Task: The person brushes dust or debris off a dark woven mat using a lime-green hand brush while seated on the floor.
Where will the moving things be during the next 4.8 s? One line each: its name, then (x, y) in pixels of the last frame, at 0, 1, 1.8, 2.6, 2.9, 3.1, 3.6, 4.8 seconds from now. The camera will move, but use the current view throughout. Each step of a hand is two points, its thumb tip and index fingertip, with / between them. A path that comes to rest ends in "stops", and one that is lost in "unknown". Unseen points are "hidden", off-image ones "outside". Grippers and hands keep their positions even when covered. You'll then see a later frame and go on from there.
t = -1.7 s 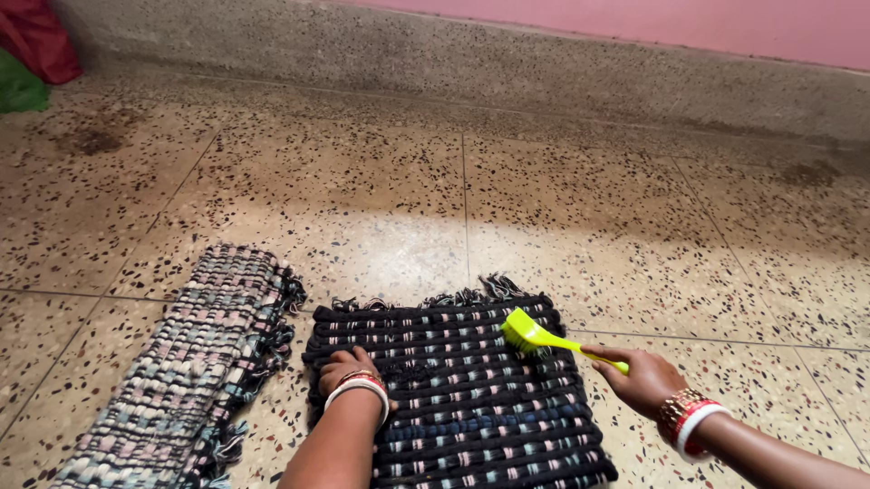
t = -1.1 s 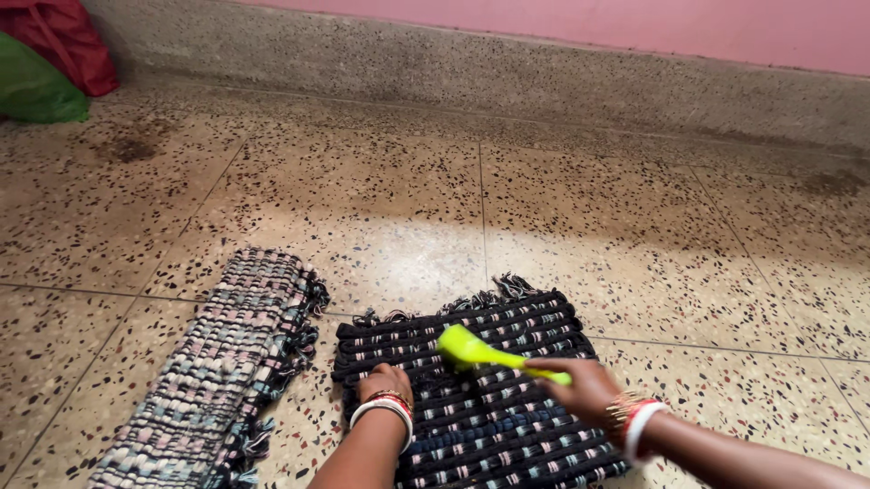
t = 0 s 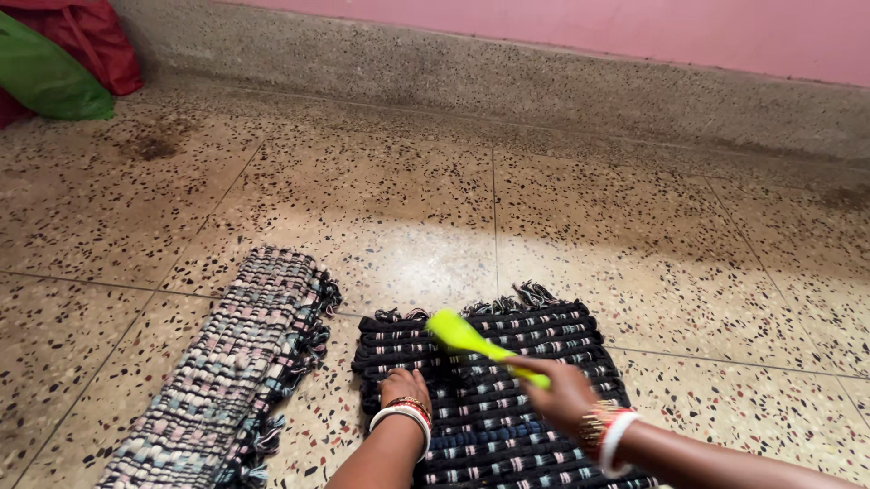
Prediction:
lime-green hand brush: (481, 346) (532, 368) (603, 380) (573, 321) (553, 392) (546, 376) (524, 382) (607, 373)
left hand: (417, 394)/(412, 367) (446, 400)/(433, 372) (455, 428)/(457, 399) outside outside/(458, 474) (464, 452)/(453, 418) (459, 440)/(440, 375) (442, 444)/(428, 384)
right hand: (522, 385)/(507, 366) (599, 417)/(570, 393) (662, 413)/(642, 396) (568, 352)/(574, 353) (554, 403)/(553, 414) (543, 387)/(541, 392) (518, 407)/(524, 375) (612, 405)/(612, 389)

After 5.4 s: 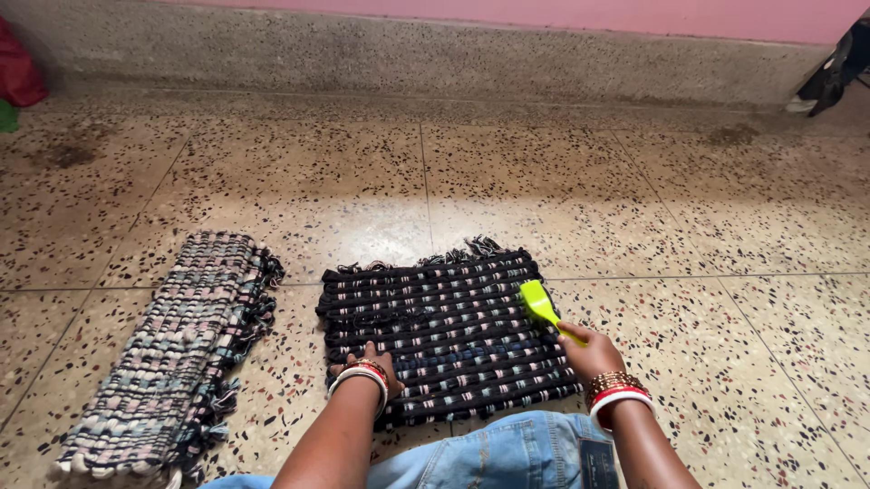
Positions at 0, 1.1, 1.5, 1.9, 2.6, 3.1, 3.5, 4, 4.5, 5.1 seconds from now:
lime-green hand brush: (549, 314) (412, 326) (501, 301) (523, 307) (539, 308) (550, 313) (471, 313) (440, 310) (545, 288) (539, 279)
left hand: (402, 389)/(385, 357) (403, 388)/(388, 350) (411, 383)/(395, 345) (428, 383)/(418, 343) (431, 382)/(418, 345) (437, 382)/(418, 346) (438, 383)/(420, 343) (428, 382)/(412, 347) (416, 372)/(399, 331) (404, 357)/(385, 315)
right hand: (556, 337)/(553, 327) (432, 352)/(429, 335) (507, 332)/(506, 317) (537, 331)/(535, 323) (547, 334)/(548, 324) (562, 337)/(561, 329) (491, 342)/(489, 332) (464, 339)/(461, 326) (544, 310)/(548, 295) (540, 302)/(541, 292)

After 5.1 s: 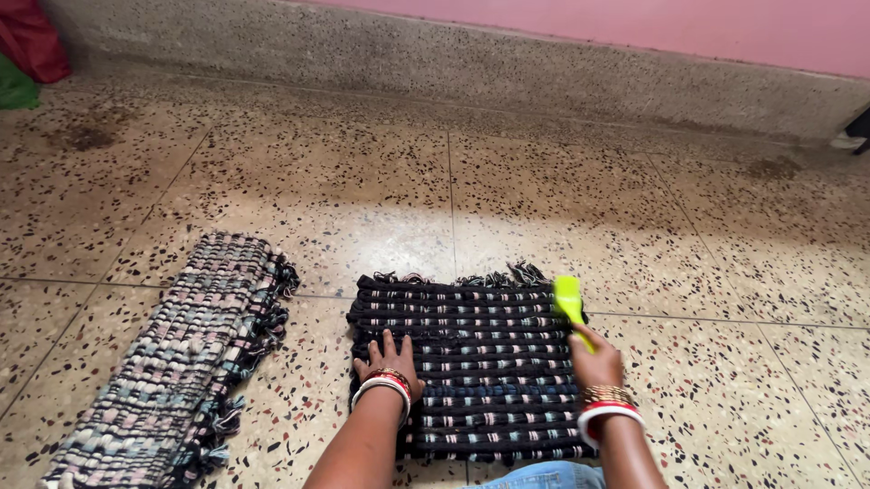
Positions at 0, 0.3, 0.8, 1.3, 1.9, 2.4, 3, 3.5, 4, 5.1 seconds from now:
lime-green hand brush: (574, 312) (413, 313) (396, 312) (438, 310) (563, 311) (559, 318) (503, 318) (454, 333) (470, 336) (458, 323)
dark woven mat: (470, 364) (470, 364) (470, 364) (470, 364) (470, 364) (470, 364) (488, 364) (429, 367) (439, 376) (439, 376)
left hand: (423, 385)/(404, 335) (423, 383)/(405, 332) (427, 380)/(407, 330) (427, 378)/(408, 329) (428, 378)/(418, 329) (432, 387)/(421, 335) (391, 361)/(363, 356) (392, 390)/(380, 350) (429, 406)/(405, 353) (387, 268)/(401, 271)
right hand: (573, 337)/(575, 326) (429, 346)/(427, 331) (419, 343)/(415, 331) (455, 341)/(451, 333) (572, 343)/(570, 330) (564, 349)/(564, 339) (499, 356)/(498, 342) (476, 373)/(468, 361) (487, 371)/(483, 356) (499, 359)/(488, 372)

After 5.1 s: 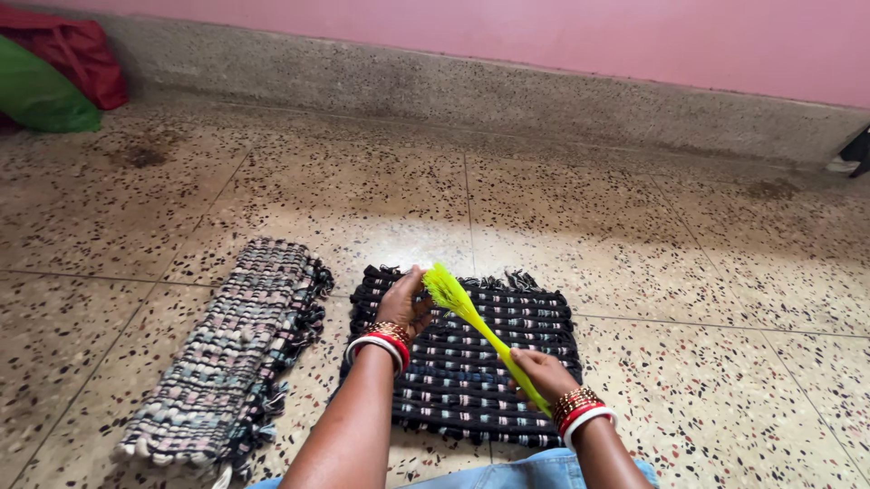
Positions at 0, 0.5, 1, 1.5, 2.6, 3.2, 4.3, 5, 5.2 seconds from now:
lime-green hand brush: (476, 321) (464, 307) (447, 303) (450, 307) (449, 324) (562, 323) (542, 314) (573, 330) (550, 321)
left hand: (414, 268)/(424, 272) (429, 280)/(416, 278) (408, 276)/(396, 281) (376, 278)/(379, 284) (386, 367)/(363, 367) (410, 380)/(388, 358) (446, 369)/(427, 332) (444, 377)/(422, 344) (440, 383)/(420, 356)
right hand: (514, 352)/(504, 365) (513, 334)/(509, 335) (497, 328)/(497, 330) (500, 330)/(500, 331) (469, 356)/(473, 340) (571, 352)/(572, 338) (558, 337)/(555, 329) (596, 357)/(592, 346) (566, 352)/(562, 340)

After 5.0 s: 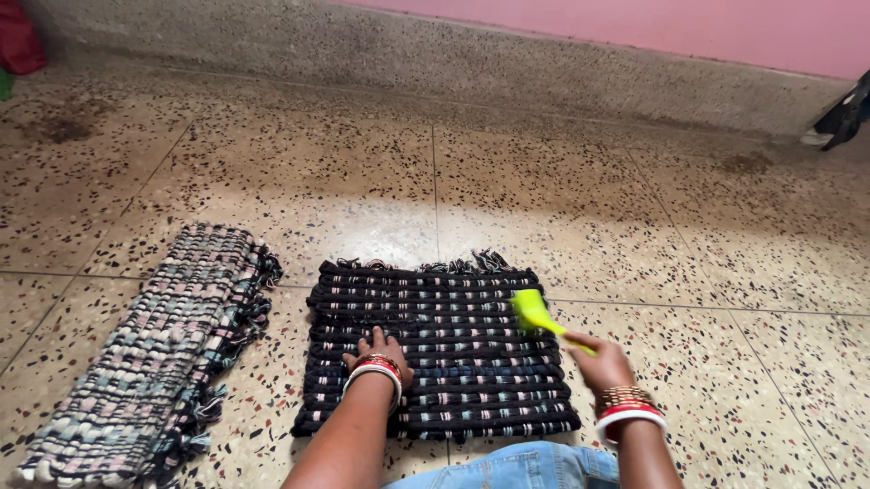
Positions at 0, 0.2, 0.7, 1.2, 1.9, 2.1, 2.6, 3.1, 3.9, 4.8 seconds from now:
lime-green hand brush: (546, 321) (522, 311) (527, 310) (490, 298) (494, 286) (434, 279) (502, 295) (486, 305) (553, 301) (510, 322)
left hand: (409, 372)/(387, 337) (405, 379)/(384, 348) (391, 363)/(365, 320) (399, 356)/(377, 316) (392, 350)/(362, 313) (392, 351)/(361, 313) (394, 350)/(362, 311) (425, 360)/(401, 315) (428, 363)/(400, 318) (395, 377)/(350, 334)
right hand: (569, 349)/(565, 337) (538, 345)/(534, 332) (545, 334)/(541, 325) (511, 317)/(506, 310) (502, 308)/(496, 303) (453, 309)/(446, 301) (525, 316)/(520, 310) (513, 327)/(508, 323) (568, 321)/(566, 318) (537, 338)/(529, 335)

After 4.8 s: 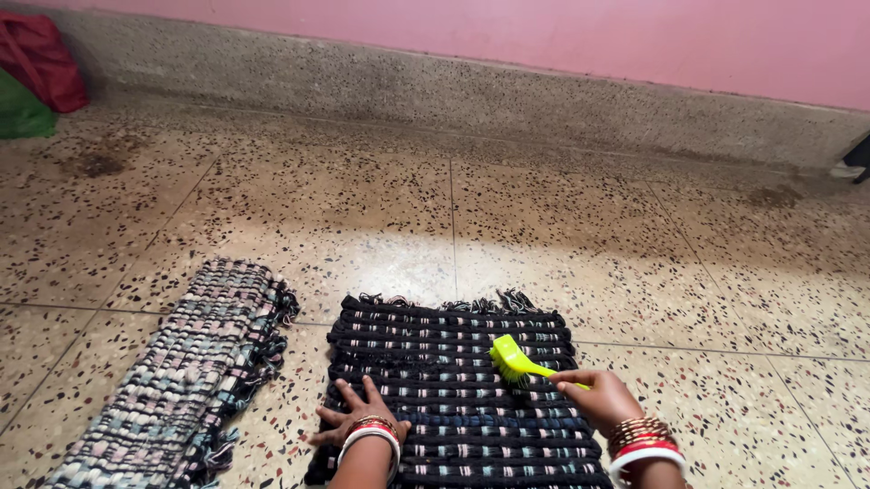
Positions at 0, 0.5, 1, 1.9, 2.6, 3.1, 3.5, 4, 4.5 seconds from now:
lime-green hand brush: (531, 367) (390, 351) (536, 343) (492, 350) (547, 345) (455, 359) (558, 342) (539, 343) (488, 326)
left hand: (410, 425)/(363, 377) (403, 416)/(349, 372) (405, 419)/(358, 379) (447, 427)/(411, 373) (478, 451)/(476, 443) (419, 425)/(402, 369) (418, 433)/(395, 368) (409, 423)/(377, 366) (432, 414)/(402, 363)
right hand: (561, 385)/(552, 381) (416, 398)/(405, 388) (552, 367)/(546, 361) (514, 382)/(506, 372) (571, 372)/(564, 364) (484, 390)/(475, 382) (570, 369)/(566, 362) (559, 366)/(553, 360) (508, 352)/(504, 347)

